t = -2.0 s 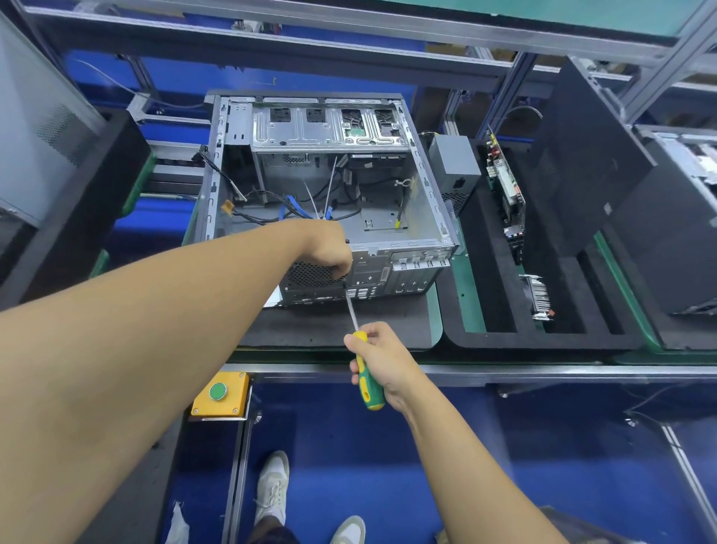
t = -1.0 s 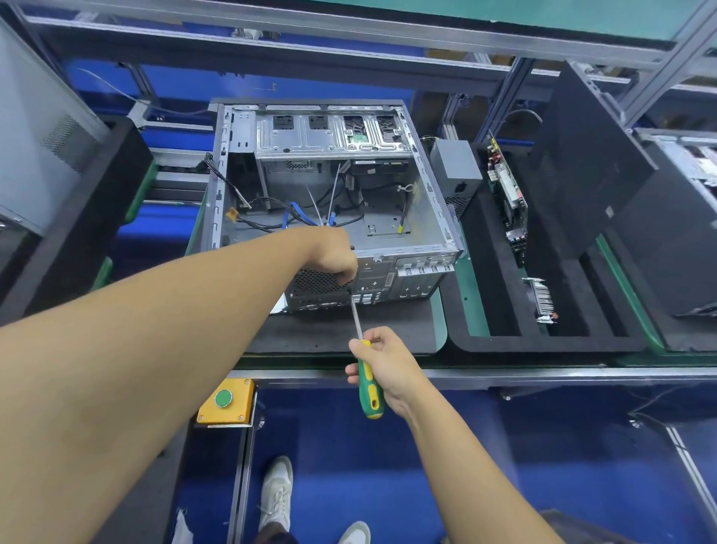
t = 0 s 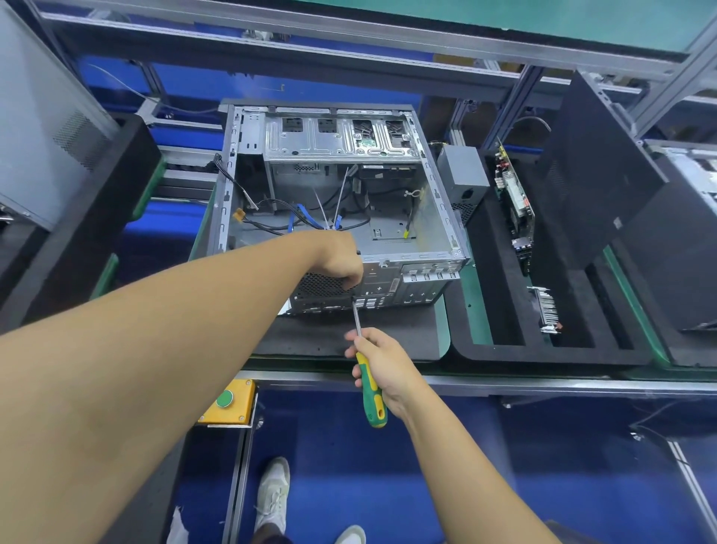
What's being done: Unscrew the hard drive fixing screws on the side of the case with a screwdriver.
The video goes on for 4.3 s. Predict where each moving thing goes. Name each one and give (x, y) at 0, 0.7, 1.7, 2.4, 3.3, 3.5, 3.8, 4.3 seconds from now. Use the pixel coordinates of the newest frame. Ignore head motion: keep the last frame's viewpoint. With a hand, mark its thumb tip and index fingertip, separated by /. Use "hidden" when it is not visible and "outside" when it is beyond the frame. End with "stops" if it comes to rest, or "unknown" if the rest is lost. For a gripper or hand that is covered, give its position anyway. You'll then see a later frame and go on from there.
green and yellow screwdriver: (367, 379) (393, 391) (460, 375) (482, 352) (325, 362) (321, 359) (322, 361) (313, 358)
left hand: (347, 285)/(341, 278) (348, 280)/(382, 270) (442, 333)/(474, 283) (298, 291)/(294, 267) (303, 277)/(300, 259) (299, 274)/(300, 257) (302, 275)/(298, 257) (305, 277)/(302, 255)
right hand: (358, 339)/(344, 337) (377, 350)/(363, 349) (443, 325)/(438, 333) (479, 329)/(473, 324) (305, 331)/(298, 283) (302, 328)/(295, 281) (304, 329)/(297, 282) (298, 322)/(289, 316)

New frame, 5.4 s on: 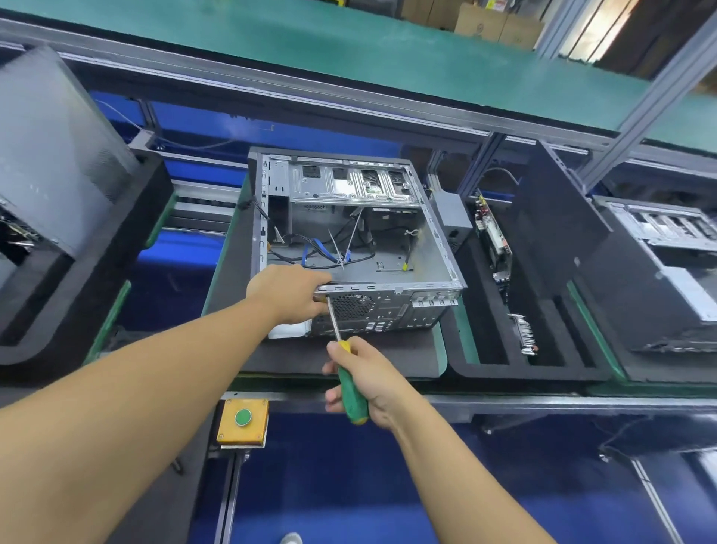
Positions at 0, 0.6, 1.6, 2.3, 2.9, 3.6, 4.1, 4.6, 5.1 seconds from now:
right hand: (327, 344)/(334, 358) (330, 349)/(334, 360) (350, 357)/(329, 378) (359, 355)/(348, 363) (348, 357)/(334, 357) (343, 356)/(327, 360) (329, 358)/(337, 365) (330, 356)/(336, 365) (333, 353)/(340, 364)

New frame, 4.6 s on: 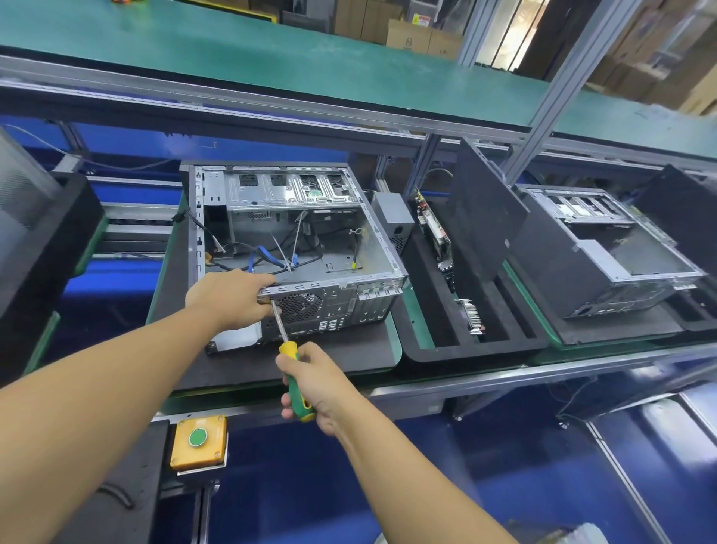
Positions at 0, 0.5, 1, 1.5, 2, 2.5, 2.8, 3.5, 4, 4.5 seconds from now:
green and yellow screwdriver: (294, 374) (295, 372) (295, 372) (296, 373) (296, 373) (299, 372) (300, 372) (322, 362) (317, 358) (298, 318)
left hand: (282, 304)/(272, 287) (282, 303)/(272, 290) (282, 302)/(273, 287) (281, 302)/(271, 288) (280, 302)/(271, 293) (273, 304)/(277, 283) (266, 308)/(280, 294) (260, 300)/(265, 298) (273, 298)/(267, 297) (269, 307)/(266, 300)
right hand: (278, 356)/(285, 365) (281, 353)/(290, 362) (278, 354)/(286, 365) (277, 356)/(286, 364) (282, 353)/(285, 365) (282, 361)/(293, 352) (283, 360)/(293, 352) (305, 351)/(310, 349) (302, 345)/(307, 345) (276, 306)/(278, 312)

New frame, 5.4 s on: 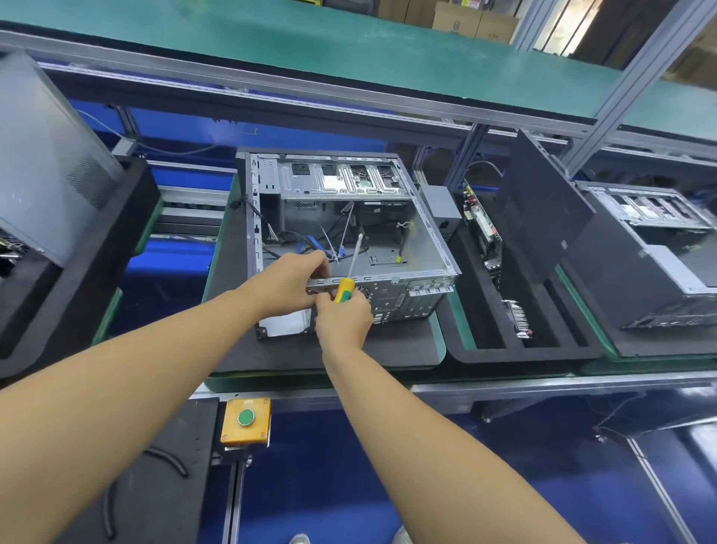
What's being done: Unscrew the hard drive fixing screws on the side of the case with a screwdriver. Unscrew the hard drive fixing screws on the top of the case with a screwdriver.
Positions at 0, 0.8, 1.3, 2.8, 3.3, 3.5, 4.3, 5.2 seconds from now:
green and yellow screwdriver: (344, 292) (498, 299) (505, 292) (481, 258) (493, 263) (510, 261) (515, 284) (467, 227)
black cooling fan: hidden (340, 291) (348, 261) (462, 271) (471, 271) (496, 268) (503, 293) (511, 293)
left hand: (327, 295)/(325, 278) (351, 271)/(334, 287) (344, 234)/(341, 248) (442, 240)/(429, 228) (442, 241)/(430, 231) (442, 242)/(429, 231) (443, 239)/(431, 231) (416, 241)/(414, 250)
right hand: (322, 293)/(327, 299) (489, 304)/(483, 309) (496, 293)/(491, 299) (471, 264)/(474, 257) (487, 270)/(487, 261) (505, 269)/(504, 260) (517, 292)/(514, 283) (461, 221)/(466, 219)

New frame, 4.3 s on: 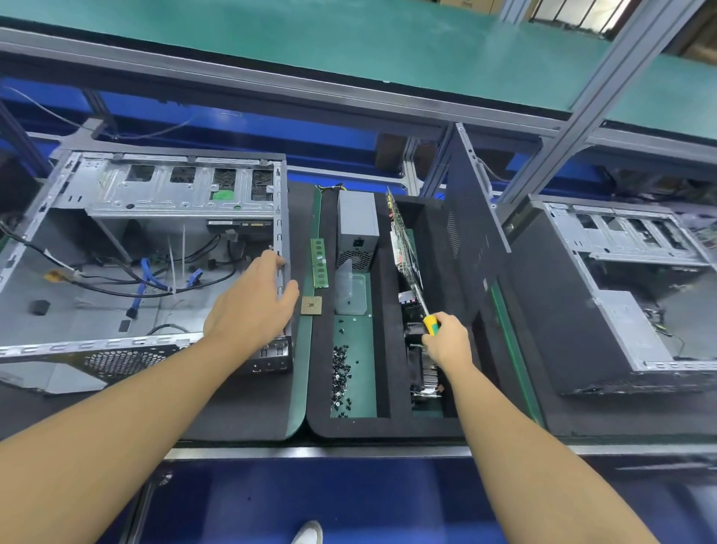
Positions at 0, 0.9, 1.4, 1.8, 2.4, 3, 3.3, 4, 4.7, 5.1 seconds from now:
green and yellow screwdriver: (431, 325) (303, 269) (232, 270) (222, 278) (173, 230) (233, 120) (227, 129) (214, 123) (197, 122) (199, 130)
left hand: (290, 279)/(280, 265) (240, 283)/(239, 295) (65, 256)/(68, 207) (66, 252)/(80, 222) (172, 239)/(180, 220) (213, 199)/(216, 177) (215, 190)/(221, 190) stops
right hand: (430, 337)/(431, 324) (296, 260)/(303, 258) (225, 274)/(234, 257) (215, 286)/(226, 272) (165, 232)/(182, 226) (231, 106)/(241, 102) (223, 116)/(233, 108) (204, 108)/(223, 101) (194, 121)/(190, 99) (187, 89)/(209, 103)

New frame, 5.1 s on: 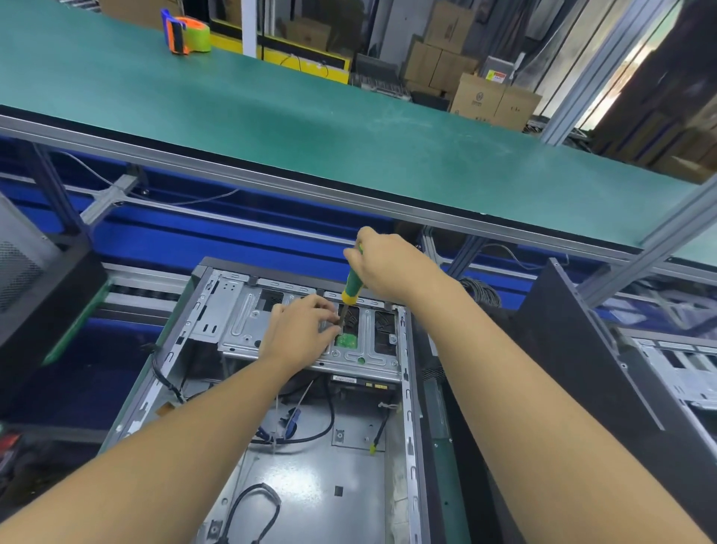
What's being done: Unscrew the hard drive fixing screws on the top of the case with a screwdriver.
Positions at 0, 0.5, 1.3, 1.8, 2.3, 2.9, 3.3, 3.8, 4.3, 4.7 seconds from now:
right hand: (352, 248)/(365, 257) (350, 256)/(351, 251) (349, 245)/(364, 248) (356, 255)/(359, 252) (356, 268)/(350, 256) (342, 246)/(372, 238) (347, 269)/(358, 254) (341, 251)/(366, 246) (340, 243)/(374, 241) (341, 252)/(372, 247)

